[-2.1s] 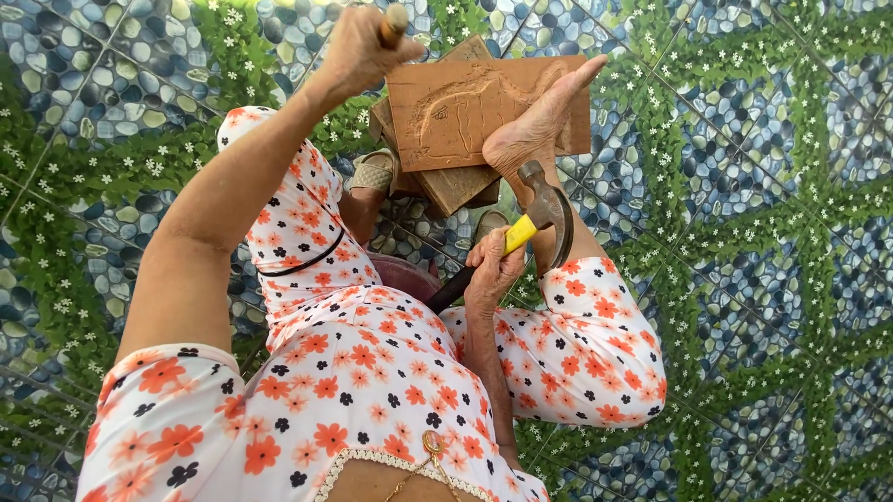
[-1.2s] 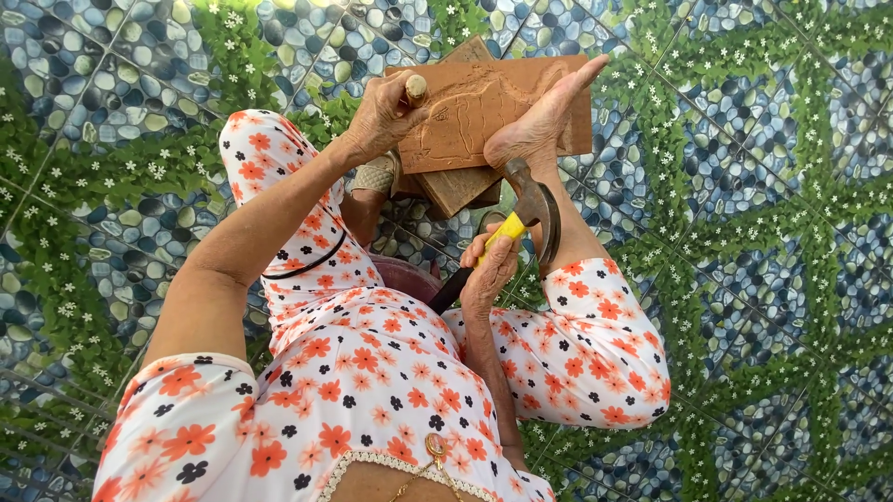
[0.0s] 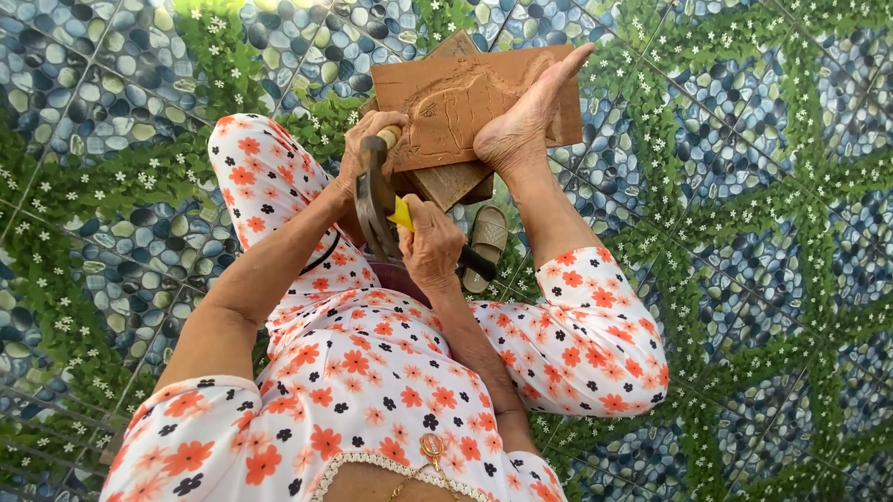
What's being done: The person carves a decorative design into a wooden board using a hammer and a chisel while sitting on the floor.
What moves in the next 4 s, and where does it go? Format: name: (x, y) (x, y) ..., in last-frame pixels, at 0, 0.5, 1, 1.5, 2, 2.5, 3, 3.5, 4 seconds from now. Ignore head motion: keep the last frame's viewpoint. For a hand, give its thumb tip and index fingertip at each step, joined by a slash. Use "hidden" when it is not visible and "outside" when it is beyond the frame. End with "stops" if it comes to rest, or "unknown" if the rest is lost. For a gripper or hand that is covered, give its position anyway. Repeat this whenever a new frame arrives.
claw hammer with yellow and black handle: (402, 213) (404, 221) (409, 233) (408, 239) (407, 230) (414, 239) (410, 228) (411, 244) (412, 227)
left hand: (414, 134)/(411, 119) (412, 140)/(410, 127) (416, 144)/(405, 132) (413, 143)/(407, 129) (409, 153)/(404, 134) (422, 151)/(413, 134) (423, 143)/(401, 132) (418, 145)/(413, 133) (421, 131)/(401, 126)
right hand: (405, 217)/(401, 198) (406, 222)/(400, 203) (409, 233)/(406, 217) (409, 239)/(405, 221) (409, 232)/(405, 216) (406, 236)/(404, 224) (413, 227)/(407, 218) (412, 235)/(401, 225) (413, 228)/(411, 213)

